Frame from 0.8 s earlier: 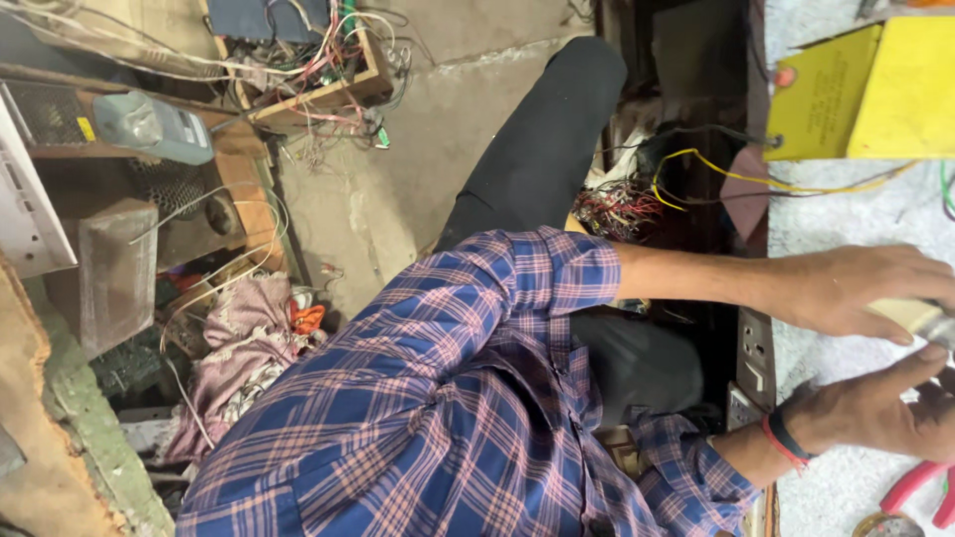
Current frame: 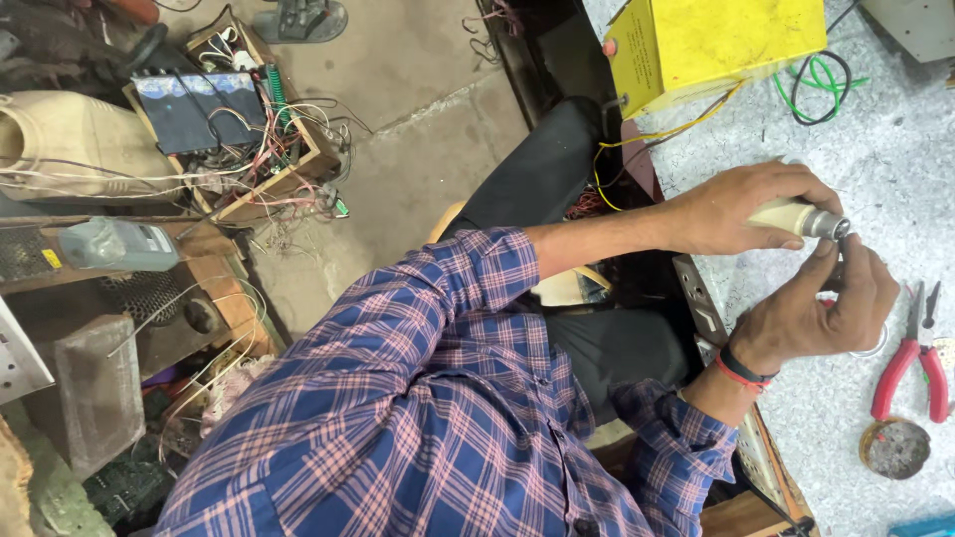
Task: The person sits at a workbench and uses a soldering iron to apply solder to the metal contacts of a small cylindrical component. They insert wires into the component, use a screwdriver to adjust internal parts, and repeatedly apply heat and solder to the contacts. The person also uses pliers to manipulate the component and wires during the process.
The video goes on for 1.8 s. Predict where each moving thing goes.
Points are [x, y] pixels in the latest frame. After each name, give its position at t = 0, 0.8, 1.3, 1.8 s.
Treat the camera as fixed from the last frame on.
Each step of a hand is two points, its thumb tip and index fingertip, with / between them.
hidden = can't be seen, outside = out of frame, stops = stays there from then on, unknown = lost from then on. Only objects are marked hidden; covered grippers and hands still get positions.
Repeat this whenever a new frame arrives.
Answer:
cream cylindrical bulb housing with metal cap: [798, 219] [753, 248] [739, 243] [736, 227]
left hand: [811, 253]/[860, 203] [742, 276]/[788, 242] [733, 272]/[779, 236] [735, 264]/[771, 223]
right hand: [828, 254]/[848, 238] [800, 277]/[801, 277] [795, 271]/[778, 272] [743, 262]/[776, 258]

